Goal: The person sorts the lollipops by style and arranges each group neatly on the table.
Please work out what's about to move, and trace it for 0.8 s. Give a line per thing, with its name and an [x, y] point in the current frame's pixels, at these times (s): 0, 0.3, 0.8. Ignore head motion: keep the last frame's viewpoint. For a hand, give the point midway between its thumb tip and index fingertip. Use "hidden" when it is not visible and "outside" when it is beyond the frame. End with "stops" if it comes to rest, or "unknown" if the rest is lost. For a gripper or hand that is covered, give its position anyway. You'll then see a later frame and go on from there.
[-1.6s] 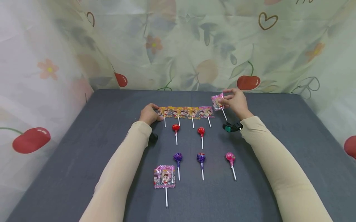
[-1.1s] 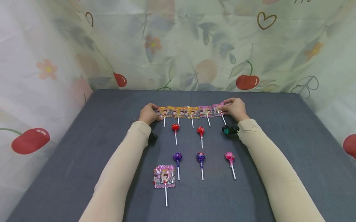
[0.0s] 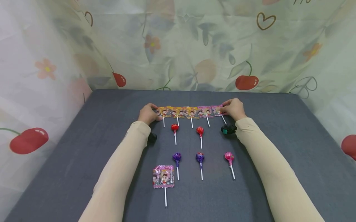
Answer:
right hand: [219, 108] [219, 107] [215, 99]

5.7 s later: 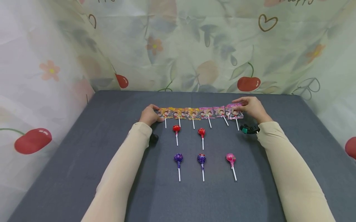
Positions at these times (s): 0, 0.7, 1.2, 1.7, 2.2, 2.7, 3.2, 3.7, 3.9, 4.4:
red round lollipop: [176, 131] [176, 131] [176, 131] [176, 131] [176, 131] [176, 131] [180, 129] [184, 137] stops
left hand: [162, 114] [162, 114] [161, 114] [161, 114] [165, 110] [178, 127] [181, 128] [185, 133] stops

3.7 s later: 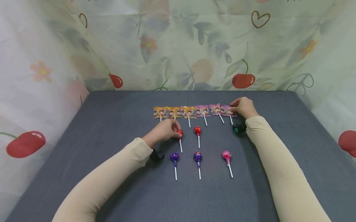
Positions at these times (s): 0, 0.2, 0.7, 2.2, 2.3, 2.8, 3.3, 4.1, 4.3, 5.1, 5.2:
red round lollipop: [197, 133] [197, 133] [197, 133] [196, 132] [194, 132] [188, 136] stops
right hand: [228, 107] [228, 107] [229, 107] [192, 129] [190, 129] [185, 133] [185, 133] [184, 134] [184, 134] [191, 124] [196, 124]

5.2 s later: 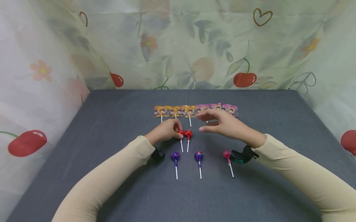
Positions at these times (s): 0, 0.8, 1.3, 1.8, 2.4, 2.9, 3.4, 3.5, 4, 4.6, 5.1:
pink round lollipop: [228, 157] [227, 157] [216, 137] [199, 134] stops
purple patterned round lollipop: [199, 158] [199, 158] [199, 158] [199, 158] [199, 158] [199, 158] [199, 158] [199, 158] [199, 158] [200, 159] [205, 134]
right hand: [197, 123] [223, 152] [213, 134] [197, 130] [193, 132] [193, 132] [194, 131] [194, 131] [197, 150] [198, 154] [204, 131]

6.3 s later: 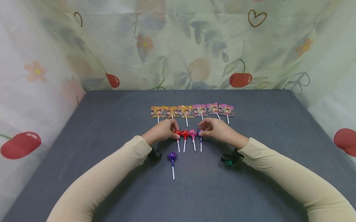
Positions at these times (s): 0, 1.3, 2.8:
purple round lollipop: [172, 159] [179, 148] [208, 134]
right hand: [198, 129] [178, 145] [206, 130]

